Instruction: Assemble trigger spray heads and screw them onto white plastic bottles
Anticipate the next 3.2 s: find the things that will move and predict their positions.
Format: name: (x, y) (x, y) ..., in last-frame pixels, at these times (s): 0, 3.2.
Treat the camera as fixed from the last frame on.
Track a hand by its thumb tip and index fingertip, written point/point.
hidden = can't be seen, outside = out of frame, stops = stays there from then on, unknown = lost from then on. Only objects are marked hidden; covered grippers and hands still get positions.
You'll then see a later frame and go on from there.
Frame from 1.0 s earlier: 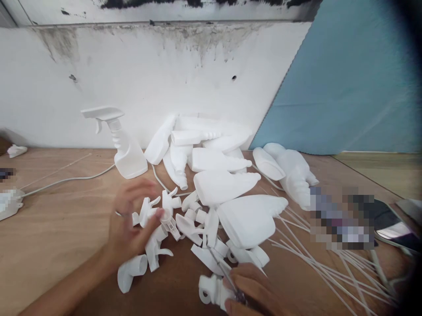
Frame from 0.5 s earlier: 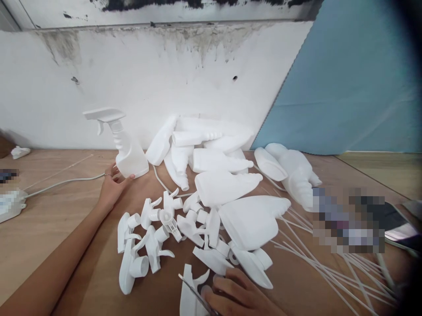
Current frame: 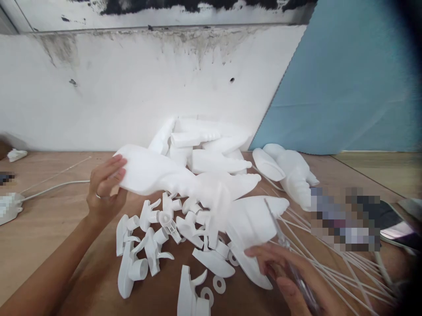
white plastic bottle: (146, 171) (117, 176)
white trigger spray head: (218, 204) (274, 242)
metal screwdriver: (290, 259) (320, 257)
left hand: (128, 176)/(122, 176) (106, 172)/(99, 165)
right hand: (273, 275)/(259, 253) (278, 262)/(288, 255)

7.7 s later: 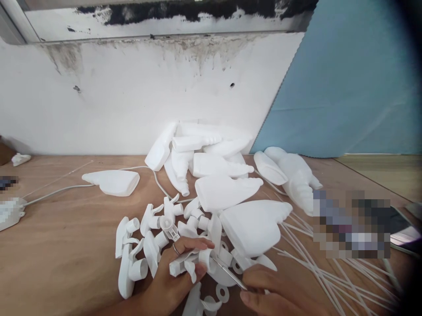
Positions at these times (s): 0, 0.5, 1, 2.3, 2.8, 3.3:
white trigger spray head: (191, 262) (188, 257) (192, 271) (206, 285) (180, 266) (180, 270)
left hand: (202, 266)/(205, 251) (198, 260)/(198, 255) (206, 279)/(203, 274) outside/(212, 299) (189, 315)/(190, 283) (187, 303)/(191, 281)

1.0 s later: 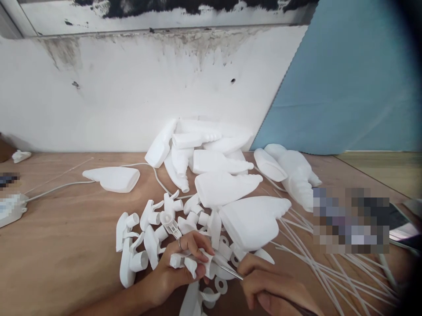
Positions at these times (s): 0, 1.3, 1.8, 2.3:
white trigger spray head: (191, 262) (205, 276) (180, 258) (180, 262)
left hand: (204, 270)/(202, 265) (204, 307)/(211, 289) (188, 304)/(190, 274) (186, 293)/(191, 272)

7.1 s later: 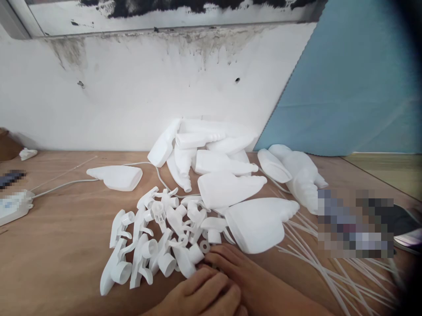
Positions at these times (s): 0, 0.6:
left hand: (242, 309)/(238, 297) (235, 315)/(243, 303)

